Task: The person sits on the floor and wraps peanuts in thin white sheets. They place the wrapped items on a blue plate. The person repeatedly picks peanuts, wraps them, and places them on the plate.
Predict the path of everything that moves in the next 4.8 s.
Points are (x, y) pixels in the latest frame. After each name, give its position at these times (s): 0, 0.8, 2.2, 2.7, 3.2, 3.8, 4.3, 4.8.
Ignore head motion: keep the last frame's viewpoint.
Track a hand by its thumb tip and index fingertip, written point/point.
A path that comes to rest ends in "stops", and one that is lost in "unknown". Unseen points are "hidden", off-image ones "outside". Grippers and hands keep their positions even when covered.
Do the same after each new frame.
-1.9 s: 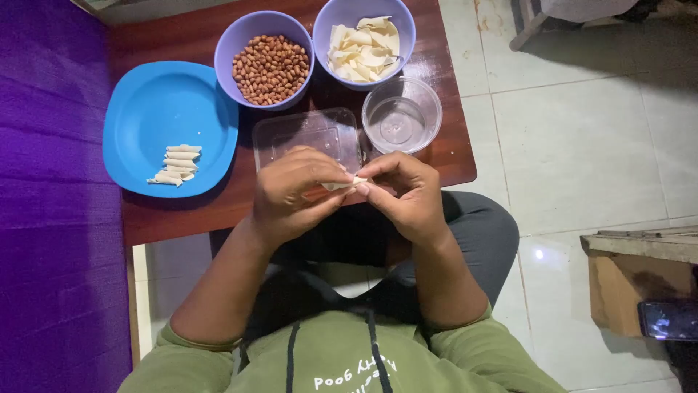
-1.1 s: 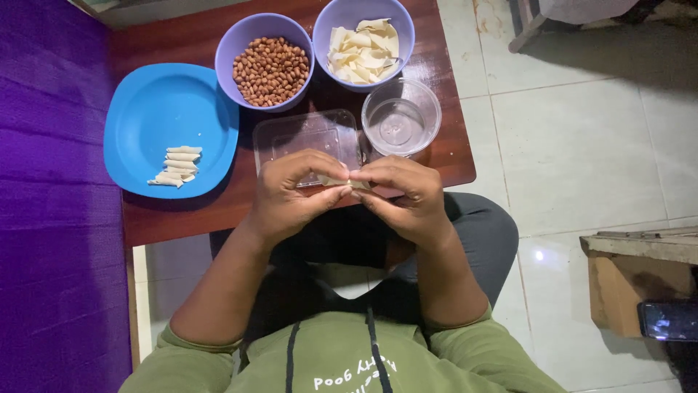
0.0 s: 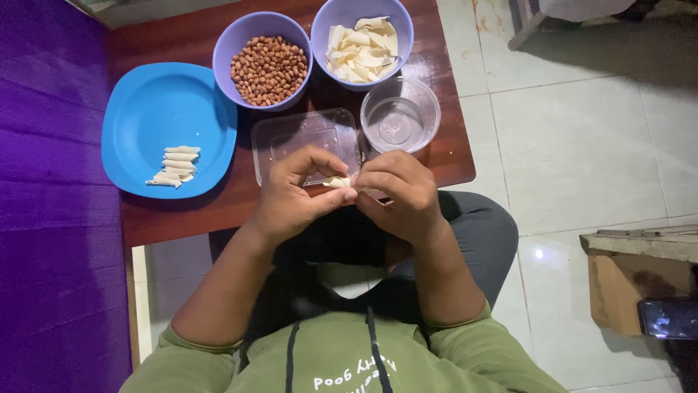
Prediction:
left hand: (350, 194)/(340, 169) (349, 190)/(342, 163) (350, 188)/(341, 156) (348, 190)/(342, 161) (350, 192)/(345, 159) (354, 190)/(343, 152) (345, 190)/(333, 156) (339, 188)/(333, 160)
right hand: (352, 176)/(353, 185) (348, 175)/(355, 177) (353, 170)/(355, 174) (353, 168)/(354, 181) (350, 169)/(353, 181) (348, 171)/(351, 177) (347, 185)/(346, 167) (340, 187)/(344, 178)

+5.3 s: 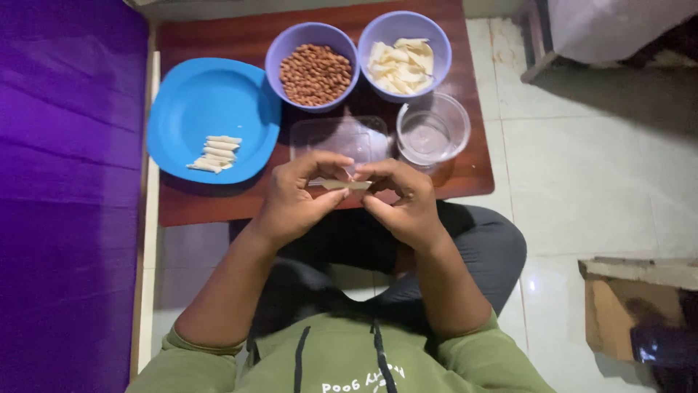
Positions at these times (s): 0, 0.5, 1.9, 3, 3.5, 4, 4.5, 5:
rolled white wrapper: (344, 184) (247, 182) (193, 127) (191, 126) (191, 123) (185, 126) stops
left hand: (346, 193)/(350, 160) (260, 191)/(259, 161) (187, 135)/(193, 125) (189, 130)/(199, 124) (202, 133)/(201, 121) (201, 136)/(195, 120) (273, 149)/(269, 136) (296, 82)/(296, 80)
right hand: (362, 194)/(357, 170) (265, 189)/(261, 175) (217, 129)/(209, 128) (214, 126)/(205, 122) (206, 139)/(203, 132) (233, 144)/(222, 139) (314, 143)/(306, 141) (314, 67)/(313, 70)

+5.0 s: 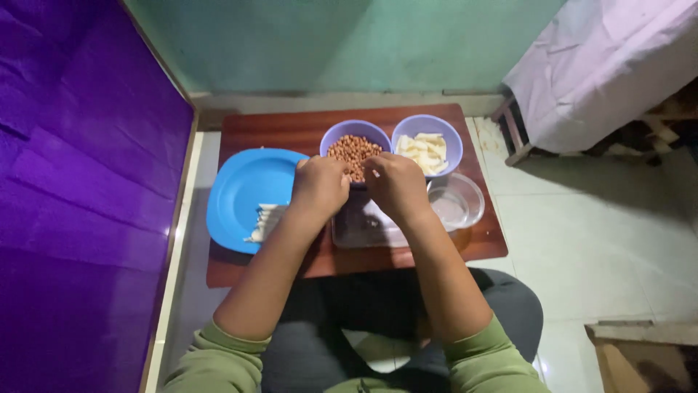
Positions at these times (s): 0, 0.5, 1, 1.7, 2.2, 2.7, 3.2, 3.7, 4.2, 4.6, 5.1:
left hand: (345, 176)/(344, 175) (344, 166)/(349, 166) (340, 170)/(348, 155) (346, 176)/(340, 152) (340, 161)/(346, 145) (346, 163)/(343, 150) (343, 164)/(346, 150) (341, 165)/(341, 150) (341, 166)/(341, 146) (339, 162)/(341, 153) (341, 164)/(340, 153)
right hand: (368, 168)/(367, 170) (364, 165)/(365, 166) (359, 169)/(357, 164) (354, 166)/(351, 144) (355, 156)/(355, 151) (360, 164)/(356, 151) (358, 157)/(356, 156) (356, 159)/(356, 156) (363, 165)/(359, 161) (354, 160)/(348, 153) (358, 163)/(353, 153)

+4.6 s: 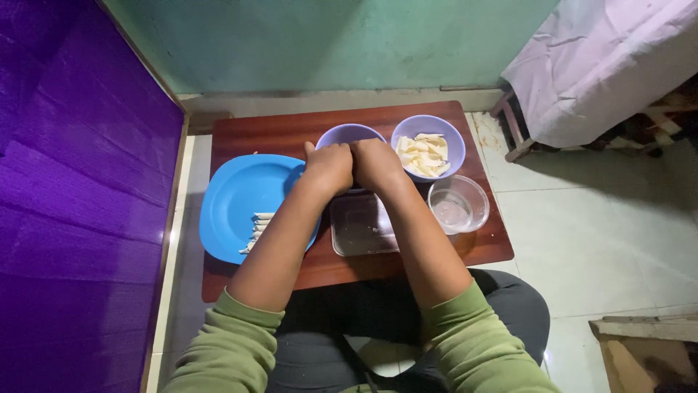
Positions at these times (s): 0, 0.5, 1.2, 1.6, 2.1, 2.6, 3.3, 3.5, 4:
left hand: (341, 168)/(342, 158) (344, 169)/(342, 159) (333, 176)/(339, 172) (336, 179)/(341, 169) (334, 170)/(342, 169) (381, 180)/(383, 175) (411, 176)/(410, 171) (409, 170)/(407, 167) (405, 164)/(408, 161)
right hand: (356, 165)/(350, 158) (361, 167)/(355, 158) (360, 167)/(355, 168) (348, 172)/(350, 165) (354, 169)/(353, 174) (408, 174)/(408, 166) (446, 173)/(444, 166) (443, 168)/(440, 161) (433, 170)/(431, 165)

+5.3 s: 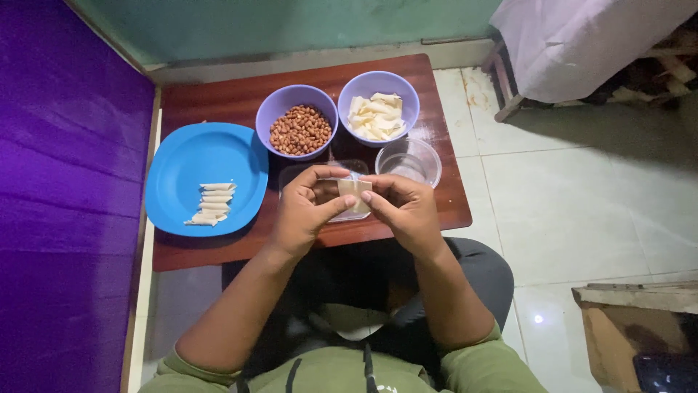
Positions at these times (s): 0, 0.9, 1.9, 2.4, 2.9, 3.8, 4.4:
square white wrapper sheet: (354, 194) (325, 204) (329, 204) (327, 203) (319, 200) stops
left hand: (357, 201)/(347, 172) (324, 196)/(321, 180) (329, 202)/(326, 183) (331, 204)/(328, 184) (325, 202)/(320, 183) (314, 204)/(318, 204) (318, 218)/(317, 208)
right hand: (362, 194)/(361, 180) (333, 203)/(334, 186) (335, 203)/(339, 183) (332, 203)/(338, 181) (326, 211)/(333, 184) (337, 198)/(332, 204) (339, 203)/(338, 200)

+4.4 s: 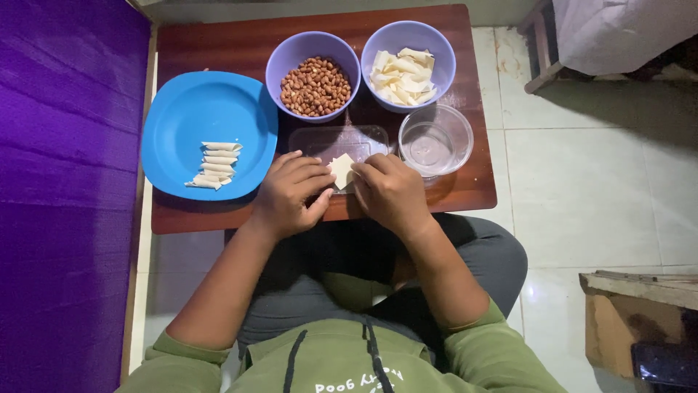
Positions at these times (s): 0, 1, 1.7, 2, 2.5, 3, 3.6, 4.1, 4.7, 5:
brown peanut: hidden hidden hidden hidden hidden hidden hidden hidden (334, 110) (337, 127)
left hand: (333, 189)/(333, 179) (339, 206)/(339, 186) (340, 206)/(339, 184) (338, 203)/(338, 181) (312, 148)/(316, 144) (315, 109)/(319, 110) (321, 105)/(327, 106) (325, 111)/(330, 107) (329, 114)/(328, 107) (338, 134)/(338, 130)
right hand: (357, 175)/(357, 171) (352, 177)/(353, 169) (350, 181)/(353, 178) (350, 181)/(352, 177) (341, 145)/(339, 139) (346, 105)/(354, 104) (341, 100)/(355, 105) (337, 98)/(349, 107) (335, 114)/(337, 111) (338, 138)/(339, 129)

